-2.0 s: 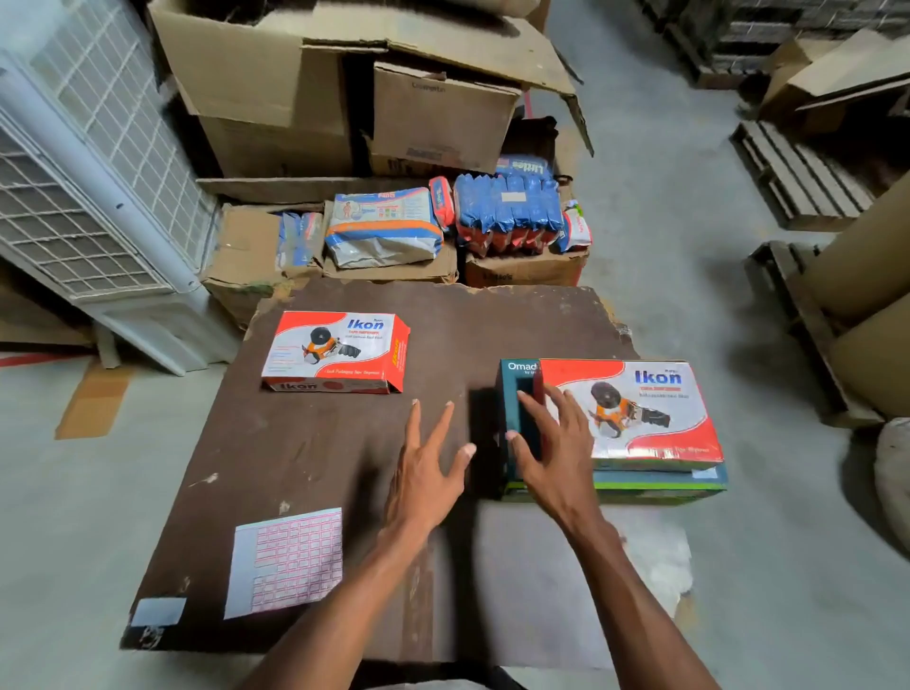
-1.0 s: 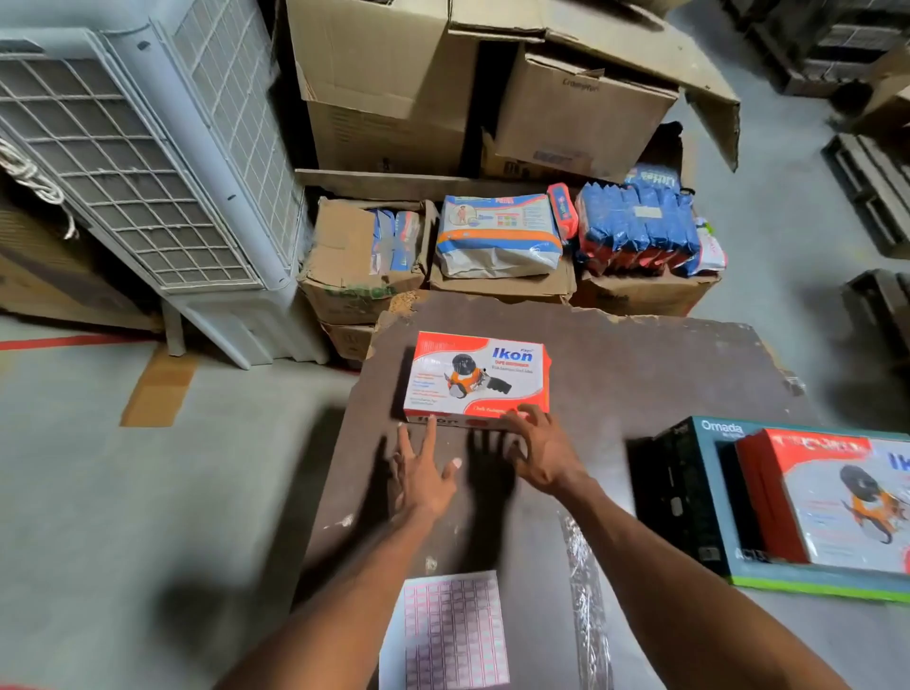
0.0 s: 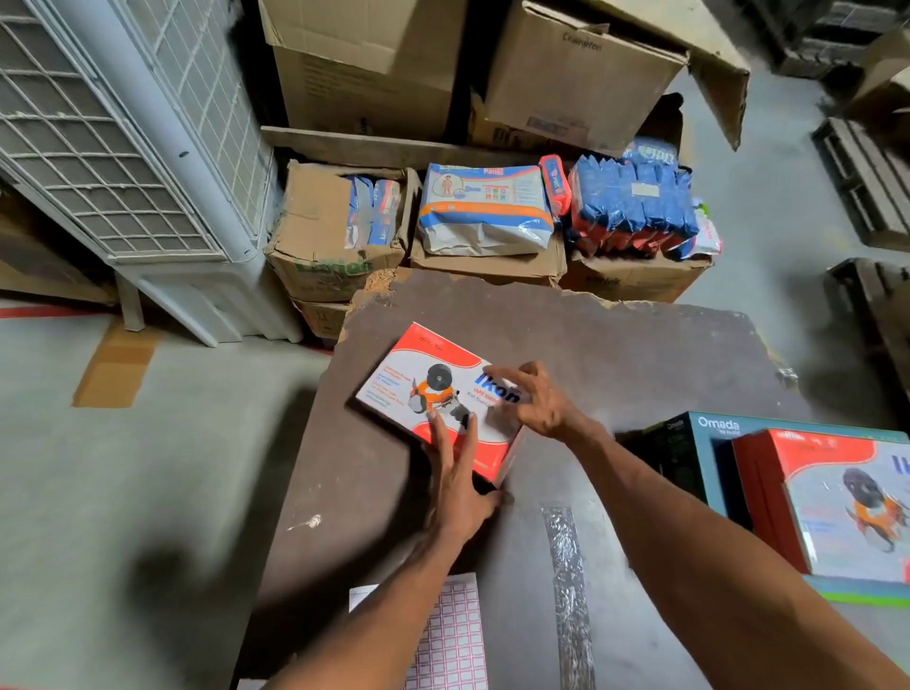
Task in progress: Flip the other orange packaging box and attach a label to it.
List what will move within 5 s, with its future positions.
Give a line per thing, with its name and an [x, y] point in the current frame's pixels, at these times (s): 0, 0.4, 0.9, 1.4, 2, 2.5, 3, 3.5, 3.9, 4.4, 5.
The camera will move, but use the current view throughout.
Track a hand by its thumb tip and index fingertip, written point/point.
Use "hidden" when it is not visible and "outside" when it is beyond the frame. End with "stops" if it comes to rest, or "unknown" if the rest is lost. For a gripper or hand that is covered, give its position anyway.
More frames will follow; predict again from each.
orange and white Ikon box: [445, 400] [453, 416] [494, 441] [481, 472] [477, 471] [477, 475] [478, 474] [488, 470] stops
left hand: [510, 494]/[468, 414] [480, 500]/[456, 430] [437, 426]/[444, 385] [456, 454]/[424, 387] [435, 461]/[457, 421] [437, 469]/[460, 435] [441, 469]/[475, 440] [449, 467]/[471, 438] stops
right hand: [503, 408]/[492, 377] [513, 429]/[501, 396] [534, 411]/[532, 412] [531, 444]/[536, 407] [524, 473]/[526, 427] [520, 499]/[518, 445] [516, 499]/[516, 448] [465, 588]/[459, 559] [402, 652]/[398, 671] [397, 640]/[396, 629] [389, 645]/[392, 617]

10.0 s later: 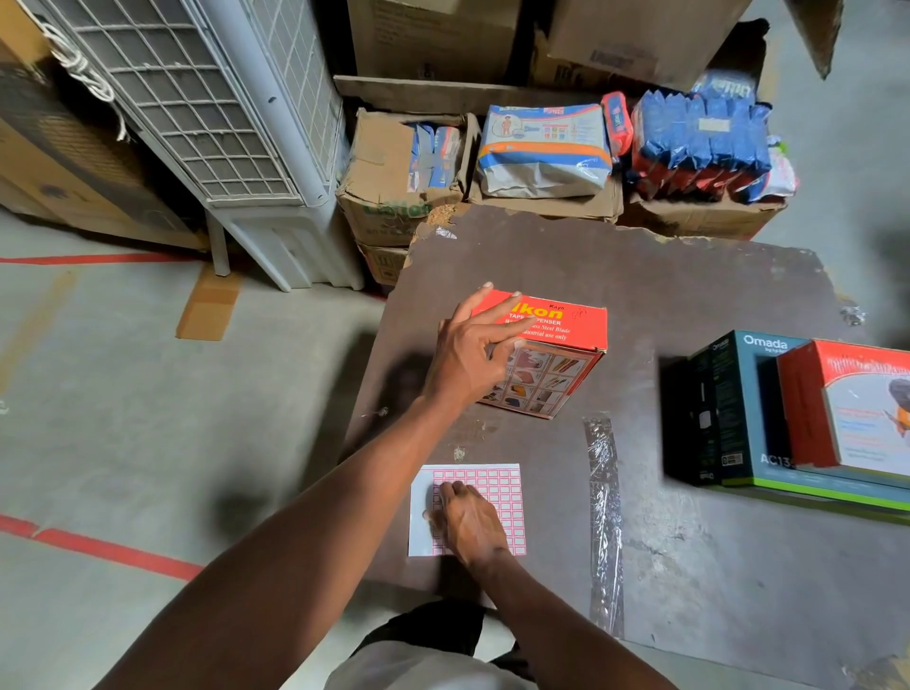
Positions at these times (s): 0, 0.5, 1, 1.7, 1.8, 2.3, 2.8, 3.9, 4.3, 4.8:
small red and white label sticker: hidden hidden [442, 500] [567, 340] [567, 327] [530, 338] [530, 342] hidden hidden hidden
right hand: [438, 507]/[444, 486] [447, 515]/[443, 504] [455, 500]/[443, 502] [572, 342]/[565, 342] [574, 327]/[573, 327] [537, 348]/[543, 336] [536, 342]/[541, 332] [541, 352]/[543, 338] [534, 374]/[534, 326] [536, 361]/[537, 334]

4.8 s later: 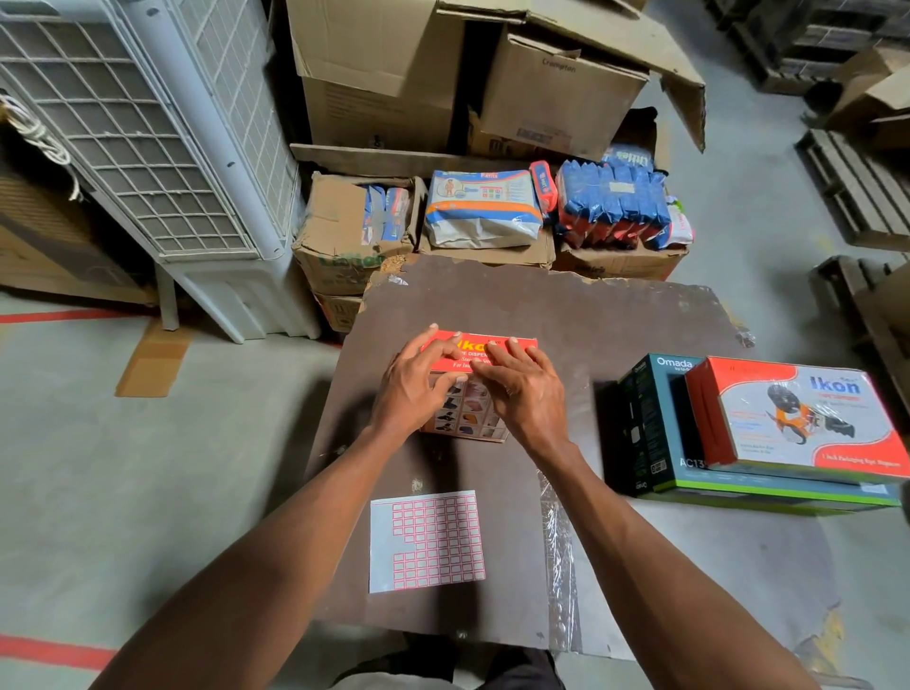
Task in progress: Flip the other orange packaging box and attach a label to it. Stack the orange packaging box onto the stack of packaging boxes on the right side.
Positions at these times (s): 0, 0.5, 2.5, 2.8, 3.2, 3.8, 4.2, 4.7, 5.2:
orange and white Ikon box: [472, 386] [473, 385] [464, 383] [471, 387] [475, 398] [474, 412] [477, 390] [551, 346] [750, 340]
left hand: [459, 376]/[460, 352] [458, 380]/[456, 342] [438, 378]/[420, 351] [446, 391]/[430, 358] [440, 394]/[420, 367] [451, 418]/[434, 379] [451, 408]/[434, 364] [530, 370]/[504, 316] [738, 375]/[712, 321]
right hand: [481, 386]/[479, 363] [469, 390]/[474, 328] [494, 409]/[512, 358] [520, 364]/[520, 374] [508, 407]/[516, 390] [485, 419]/[518, 386] [489, 411]/[515, 367] [571, 363]/[607, 313] [804, 352]/[815, 306]

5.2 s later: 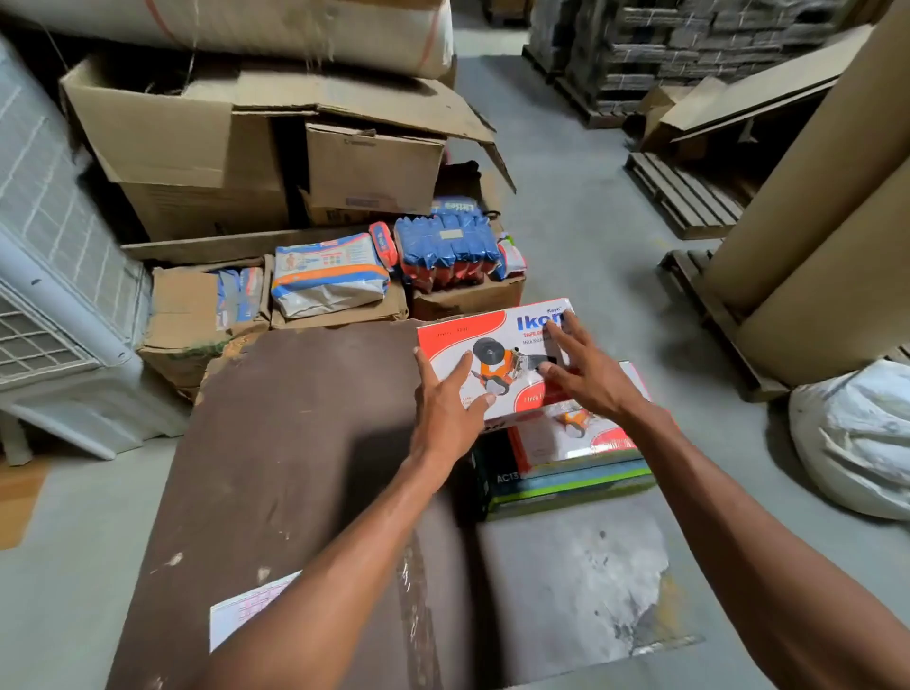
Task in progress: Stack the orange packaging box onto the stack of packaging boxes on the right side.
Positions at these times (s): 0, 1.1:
orange and white Ikon box: [500, 363] [601, 394]
left hand: [491, 396]/[467, 354] [583, 416]/[561, 372]
right hand: [542, 364]/[547, 323] [673, 387]/[642, 358]

